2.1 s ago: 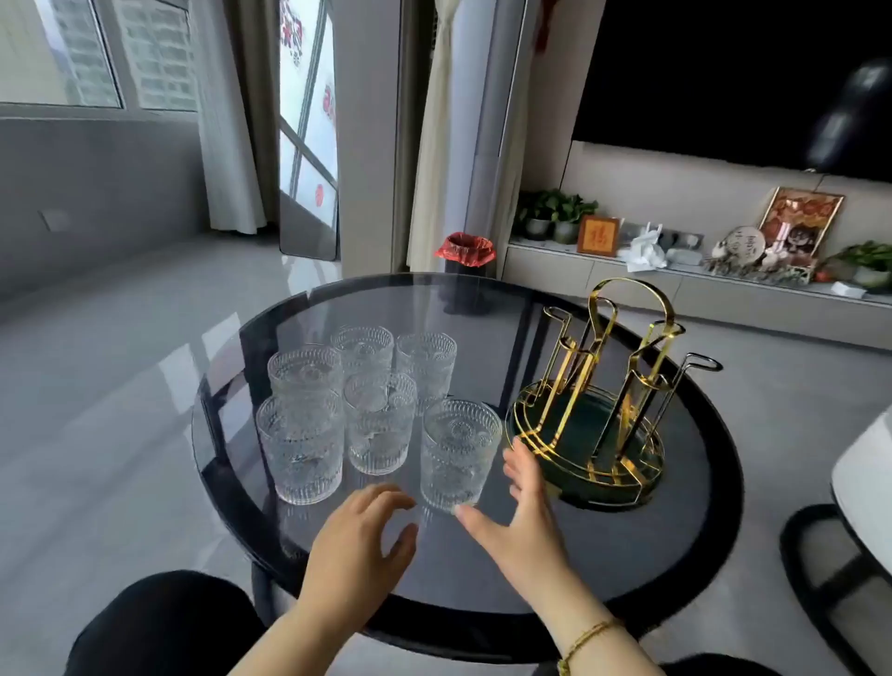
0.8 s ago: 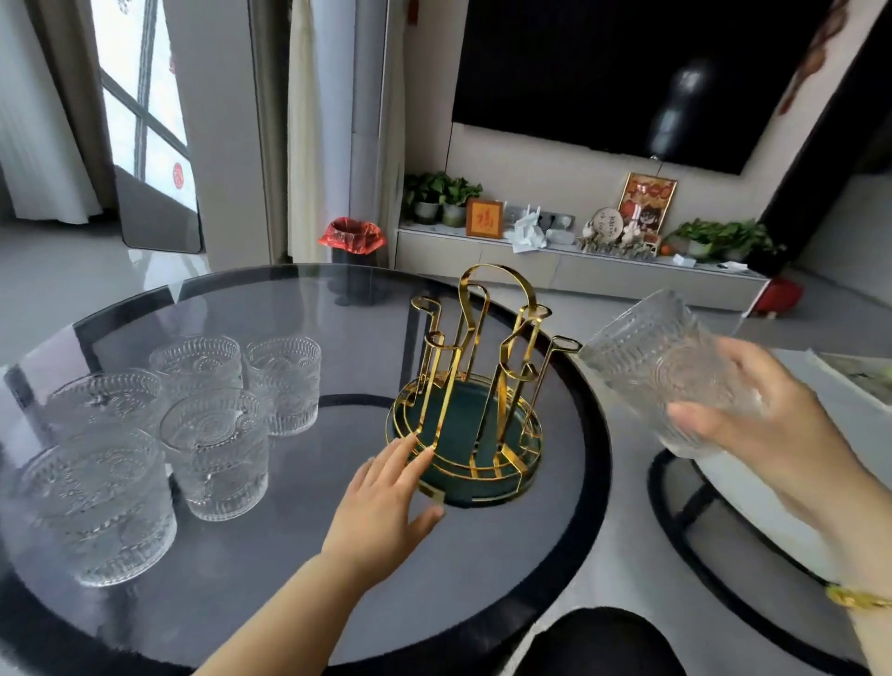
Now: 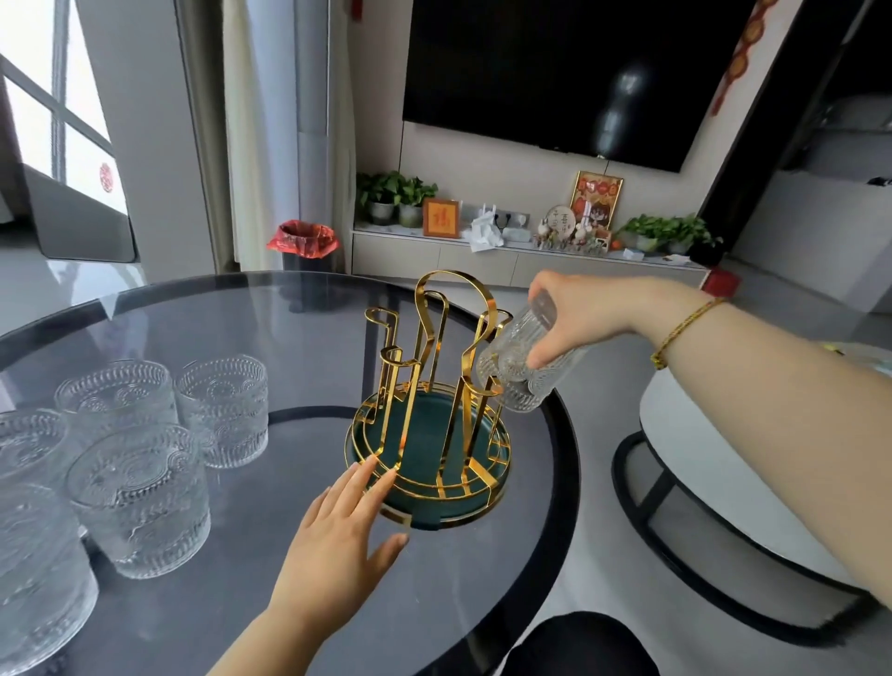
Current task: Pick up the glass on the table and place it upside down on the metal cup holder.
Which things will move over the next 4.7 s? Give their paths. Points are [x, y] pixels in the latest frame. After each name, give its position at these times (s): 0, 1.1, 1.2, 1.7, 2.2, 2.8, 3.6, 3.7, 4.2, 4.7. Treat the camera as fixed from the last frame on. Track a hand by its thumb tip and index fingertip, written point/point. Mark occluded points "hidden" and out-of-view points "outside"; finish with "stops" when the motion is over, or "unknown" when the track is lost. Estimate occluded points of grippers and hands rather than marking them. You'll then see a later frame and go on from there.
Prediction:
clear embossed glass: [527, 358] [505, 404] stops
clear embossed glass: [144, 502] [144, 502] [144, 502] [144, 502] [156, 500] [456, 434] [470, 405] [471, 412] [468, 429] [471, 426]
left hand: [413, 520]/[394, 448] [408, 521]/[391, 451] [391, 552]/[378, 484] [185, 639]/[185, 667] outside/[183, 660] [329, 557]/[326, 494] [378, 502]/[366, 442] [376, 501]/[365, 441] [376, 502]/[366, 440] [353, 532]/[351, 485]
right hand: [520, 366]/[523, 299] [513, 361]/[526, 295] [539, 329]/[547, 291] [176, 547]/[218, 453] [112, 563]/[192, 460] [461, 521]/[471, 372] [486, 428]/[467, 347] [474, 432]/[453, 356] [461, 439]/[430, 351] [445, 400]/[426, 317]

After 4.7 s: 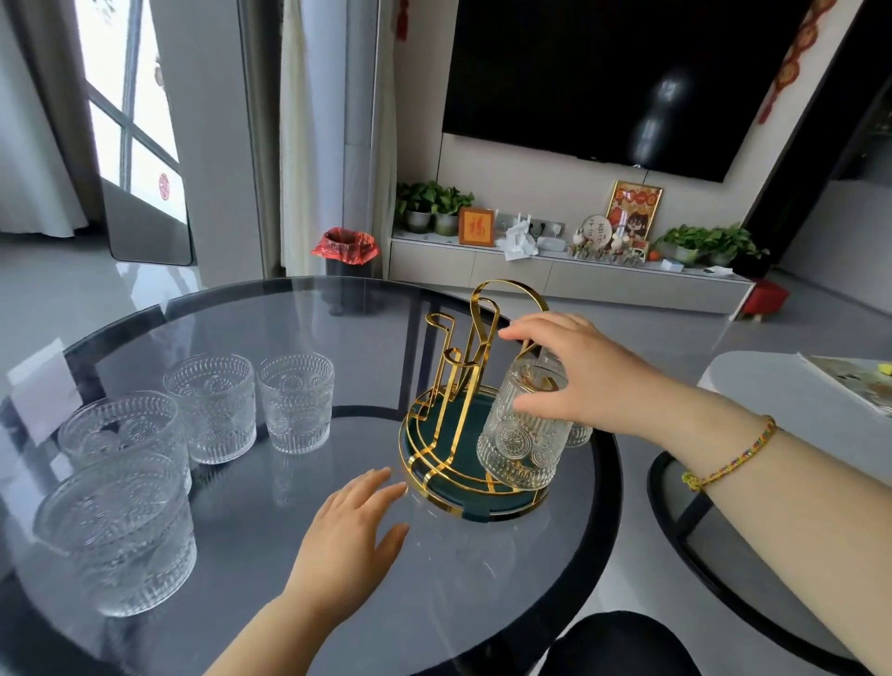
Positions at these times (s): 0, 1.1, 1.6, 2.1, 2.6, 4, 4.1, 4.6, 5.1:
clear embossed glass: [121, 534] [136, 531] [412, 360] [480, 330] [448, 378] [449, 394] stops
clear embossed glass: [125, 436] [125, 436] [125, 436] [125, 436] [125, 436] [125, 436] [125, 436] [111, 447] [181, 352]
left hand: [408, 518]/[406, 475] outside/[27, 570] [260, 538]/[254, 560] [302, 571]/[284, 540] [305, 556]/[290, 505] [80, 560]/[22, 516] [96, 546]/[21, 504] [103, 541]/[46, 500] [112, 541]/[95, 496]
right hand: [504, 398]/[486, 323] [80, 614]/[153, 497] [417, 439]/[412, 317] [496, 362]/[467, 282] [450, 397]/[428, 329] [177, 508]/[204, 449] [131, 524]/[180, 454] [69, 503]/[167, 442] [150, 400]/[211, 344]

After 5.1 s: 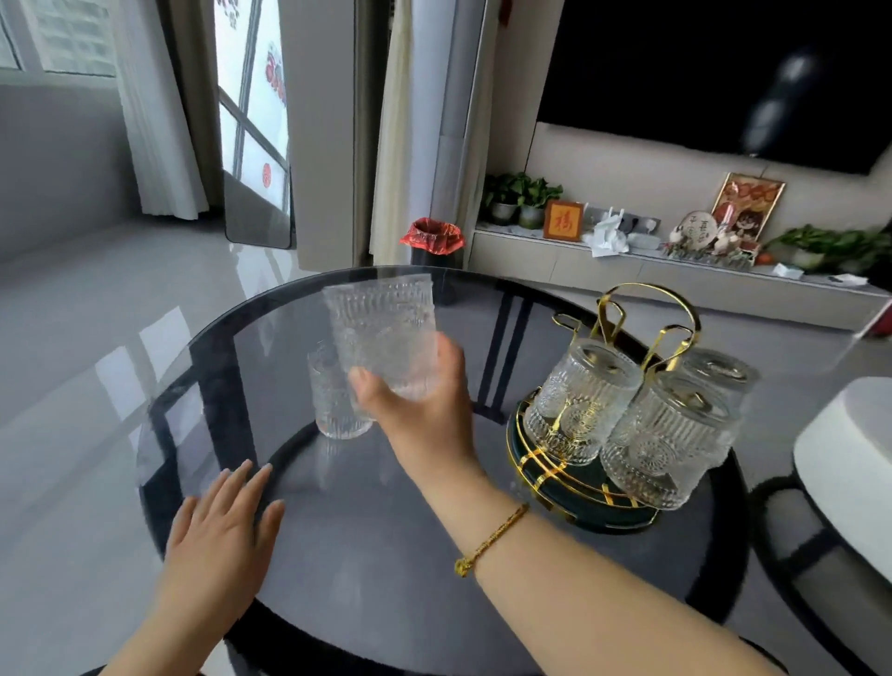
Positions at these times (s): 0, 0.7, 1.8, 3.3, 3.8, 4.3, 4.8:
clear embossed glass: [383, 339] [874, 218] [668, 339] [676, 347] stops
clear embossed glass: [425, 389] [425, 389] [425, 389] [425, 389] [425, 384] [442, 388] [618, 274]
left hand: [280, 494]/[265, 453] [575, 483]/[544, 497] [564, 481]/[537, 500] [421, 510]/[392, 491] [384, 536]/[366, 497] [385, 529]/[368, 489] [468, 515]/[454, 460]
right hand: [347, 378]/[393, 331] [866, 196]/outside [646, 347]/[659, 299] [457, 404]/[473, 324] [387, 419]/[465, 368] [411, 407]/[452, 376] [631, 301]/[609, 272]

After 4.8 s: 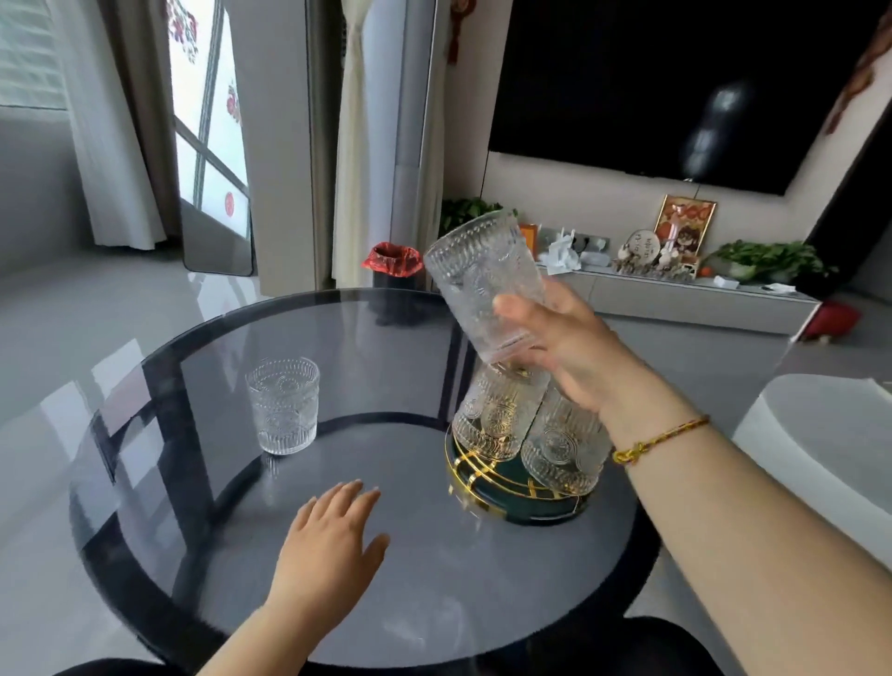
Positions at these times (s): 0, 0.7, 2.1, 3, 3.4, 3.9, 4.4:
clear embossed glass: [489, 286] [579, 259] [524, 338] [529, 336] stops
clear embossed glass: [284, 406] [284, 406] [284, 406] [284, 406] [284, 406] [291, 401] [372, 283]
left hand: [392, 516]/[380, 466] [494, 510]/[487, 450] [482, 579]/[478, 505] [396, 565]/[380, 537] [300, 565]/[282, 530] [306, 553]/[284, 524] [316, 519]/[298, 469]
right hand: [492, 308]/[492, 285] [566, 251]/[597, 214] [513, 345]/[508, 297] [446, 318]/[447, 270] [271, 448]/[337, 383] [259, 431]/[308, 400] [370, 291]/[405, 252]

